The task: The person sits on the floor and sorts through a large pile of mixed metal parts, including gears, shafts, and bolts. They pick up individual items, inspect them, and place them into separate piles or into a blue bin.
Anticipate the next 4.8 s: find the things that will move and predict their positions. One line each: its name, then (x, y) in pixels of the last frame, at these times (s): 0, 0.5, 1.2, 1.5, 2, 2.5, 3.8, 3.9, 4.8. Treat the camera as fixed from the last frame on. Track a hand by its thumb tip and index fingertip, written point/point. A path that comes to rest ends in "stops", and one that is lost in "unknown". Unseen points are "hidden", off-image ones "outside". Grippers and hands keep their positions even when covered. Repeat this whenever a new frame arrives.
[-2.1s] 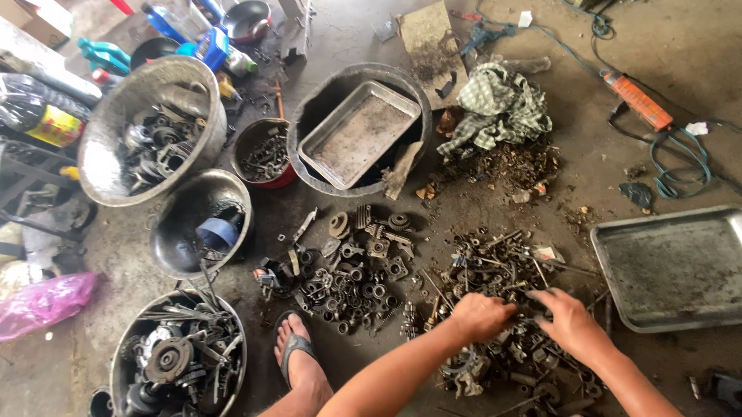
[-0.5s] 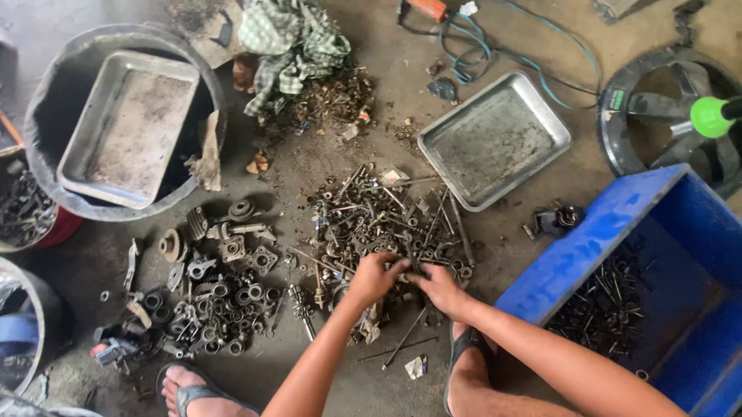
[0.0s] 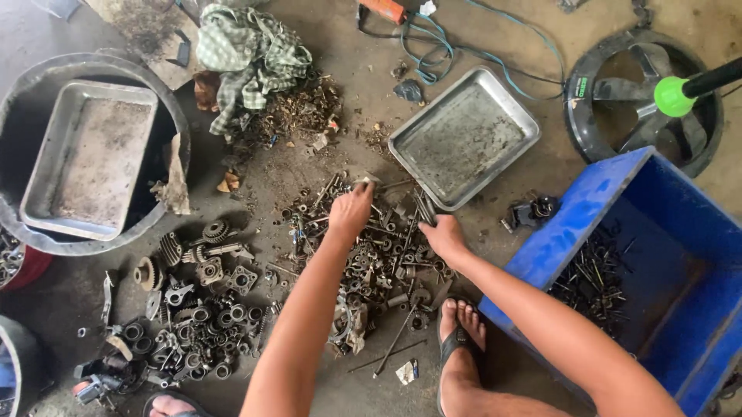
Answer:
dark round magnet: (429, 220) (417, 220) hidden hidden hidden hidden (435, 250) (438, 249) (450, 244)
bunch of thin metal rods: (423, 208) (411, 210) (422, 218) (413, 216) (385, 233) (408, 224) (31, 371) (48, 394) hidden
left hand: (363, 199)/(372, 186) (358, 209)/(358, 203) (359, 237)/(352, 232) (342, 231)/(349, 234) (377, 236)/(374, 236) (380, 238)/(374, 242) (50, 394)/(60, 397) (98, 398)/(78, 416) (91, 391)/(79, 389)
right hand: (420, 225)/(428, 225) (408, 222)/(414, 220) (428, 246)/(432, 195) (413, 245)/(421, 212) (393, 263)/(397, 226) (402, 228)/(411, 237) (429, 257)/(434, 250) (432, 257)/(436, 250) (445, 249)/(448, 242)

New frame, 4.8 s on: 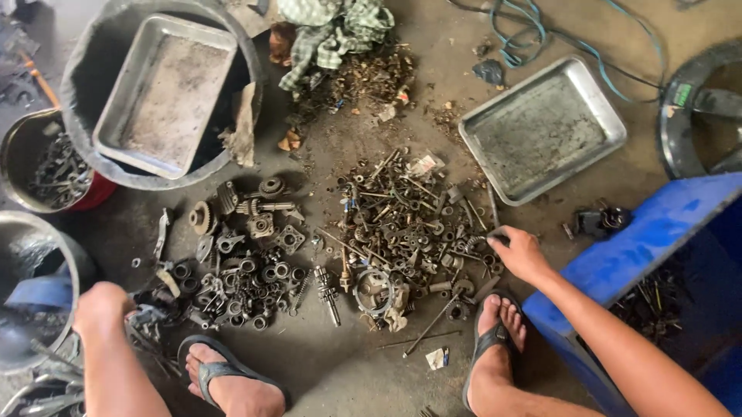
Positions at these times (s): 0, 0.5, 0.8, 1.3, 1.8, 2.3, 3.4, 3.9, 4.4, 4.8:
dark round magnet: (499, 239) (502, 229) (494, 227) (489, 229) (478, 232) (490, 235) (468, 236) (436, 238) (380, 251) (413, 246)
thick steel shaft: (493, 206) (493, 206) (493, 206) (493, 206) (489, 217) (485, 229) (277, 214) (237, 240) (322, 239) (242, 222)
toothed steel gear: hidden hidden hidden hidden hidden (479, 240) (452, 243) (418, 247) (359, 259) (395, 249)
left hand: (127, 313)/(116, 310) (374, 189)/(379, 200) (423, 235)/(421, 216) (440, 232)/(437, 224) (433, 230)/(441, 224) (416, 208)/(442, 217) (286, 244)/(280, 240) (240, 226)/(272, 223) (337, 243)/(350, 243) (244, 250)/(253, 244)
right hand: (493, 242)/(496, 236) (493, 232)/(495, 226) (489, 231)/(488, 218) (482, 237)/(494, 227) (476, 238)/(497, 220) (480, 238)/(478, 234) (455, 245)/(461, 235) (420, 247)/(426, 235) (360, 264)/(365, 247) (397, 249)/(404, 241)

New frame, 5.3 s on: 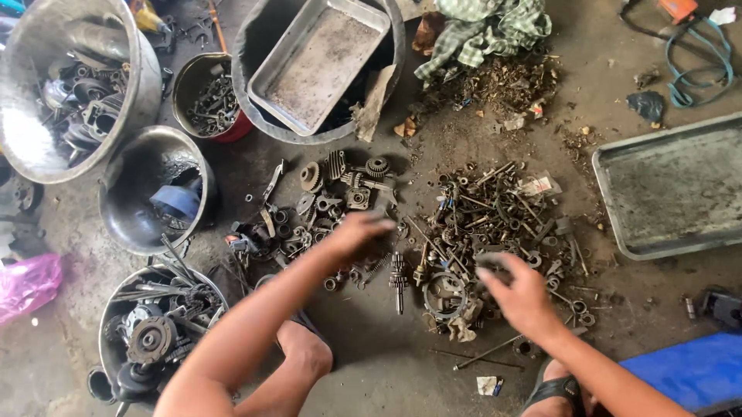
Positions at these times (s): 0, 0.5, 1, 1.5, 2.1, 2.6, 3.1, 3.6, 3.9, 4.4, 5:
dark round magnet: (495, 269) (592, 299) (555, 323) (549, 309) (541, 287) (564, 294) (542, 298) (573, 292) (541, 310) hidden hidden
thick steel shaft: (378, 220) (215, 227) hidden hidden hidden hidden hidden hidden hidden hidden hidden
cream plastic block with metal plate: hidden hidden hidden hidden (526, 274) (554, 288) (532, 282) (491, 241) (517, 277) outside outside
dirty beige rag scrap: (466, 319) (466, 319) (466, 319) (466, 319) (488, 242) (503, 235) stops
thin metal ring band: (444, 294) (444, 294) (444, 294) (444, 294) hidden hidden hidden hidden hidden (495, 250) (490, 241)
left hand: (397, 228)/(395, 217) (236, 241)/(215, 257) (225, 235)/(220, 230) (452, 342)/(475, 299) (492, 292)/(495, 262) (494, 269)/(504, 250) (525, 305)/(527, 269) (484, 267)/(485, 234) (503, 292)/(503, 273) (474, 233)/(487, 233) (474, 225)/(481, 221)
right hand: (478, 274)/(478, 258) (582, 301)/(587, 294) (551, 323)/(554, 315) (521, 347)/(534, 330) (537, 280)/(514, 276) (532, 293)/(539, 284) (517, 305)/(539, 283) (547, 295)/(553, 283) (509, 321)/(524, 285) outside (580, 348)/(579, 346)

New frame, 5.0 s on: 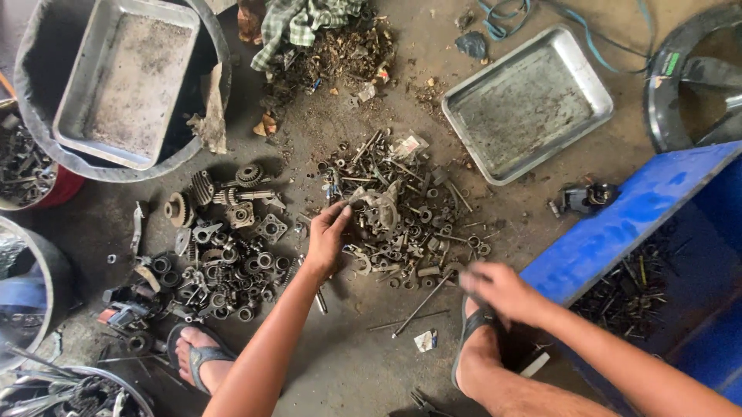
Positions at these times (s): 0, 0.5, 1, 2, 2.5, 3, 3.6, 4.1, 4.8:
dark round magnet: hidden (453, 253) (443, 261) (442, 266) (438, 261) (461, 251) (449, 226) (438, 218) (437, 225)
small sprocket gear: hidden (427, 253) (422, 257) (415, 260) (402, 256) outside hidden hidden hidden
dirty beige rag scrap: (383, 207) (383, 207) (383, 207) (383, 207) (383, 207) (383, 207) (381, 200) (373, 192) (401, 219)
thin metal ring band: (371, 217) (395, 283) (394, 313) stops
left hand: (346, 210)/(353, 203) (392, 273)/(399, 266) (411, 265)/(415, 258) (399, 248)/(417, 244) (383, 244)/(393, 239) outside (378, 219)/(366, 191) (378, 200)/(376, 186) (411, 224)/(400, 227)
right hand: (464, 285)/(466, 281) (433, 268)/(426, 230) (419, 280)/(433, 228) (419, 284)/(443, 242) (433, 278)/(430, 239) (456, 258)/(456, 235) (444, 231)/(443, 219) (420, 227)/(422, 207) (409, 243)/(415, 219)

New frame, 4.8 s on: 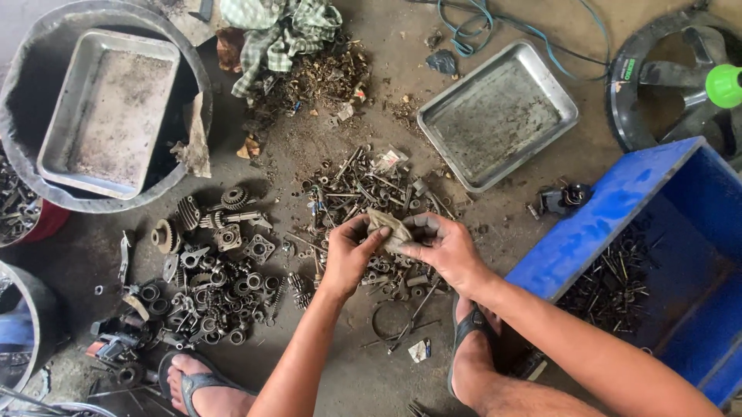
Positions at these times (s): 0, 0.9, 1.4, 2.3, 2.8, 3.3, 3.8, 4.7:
dark round magnet: (423, 232) (458, 227) (458, 230) (456, 228) (509, 244) (549, 256) (581, 266) hidden
dirty beige rag scrap: (390, 229) (408, 241) (409, 251) (412, 256) (405, 249) (552, 222) hidden hidden
left hand: (397, 232)/(387, 236) (426, 245)/(417, 232) (421, 245)/(419, 238) (426, 259)/(421, 247) (401, 255)/(398, 232) (370, 239)/(369, 225) (337, 244)/(333, 227) (343, 238)/(338, 218)
right hand: (398, 251)/(402, 228) (434, 244)/(437, 218) (439, 242)/(442, 227) (432, 250)/(437, 228) (440, 278)/(436, 235) (552, 235)/(571, 219) (576, 277)/(589, 264) (408, 239)/(401, 222)

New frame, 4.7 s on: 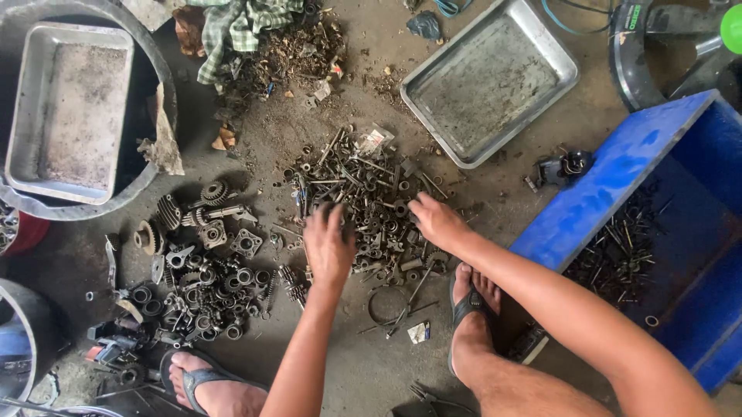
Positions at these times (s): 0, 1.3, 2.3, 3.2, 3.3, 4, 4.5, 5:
dark round magnet: hidden (448, 186) (501, 225) (461, 236) (455, 223) (423, 234) (434, 217) hidden
left hand: (349, 223)/(343, 203) (341, 179)/(327, 163) (415, 239)/(417, 228) (357, 203)/(354, 194) (354, 210)/(352, 197) (381, 228)/(371, 207) (378, 247)/(367, 236) (397, 267)/(393, 246)
right hand: (418, 221)/(410, 203) (438, 193)/(445, 182) (478, 228)/(484, 215) (459, 244)/(456, 227) (451, 231)/(449, 218) (421, 249)/(418, 220) (428, 223)/(425, 210) (419, 229)/(411, 208)

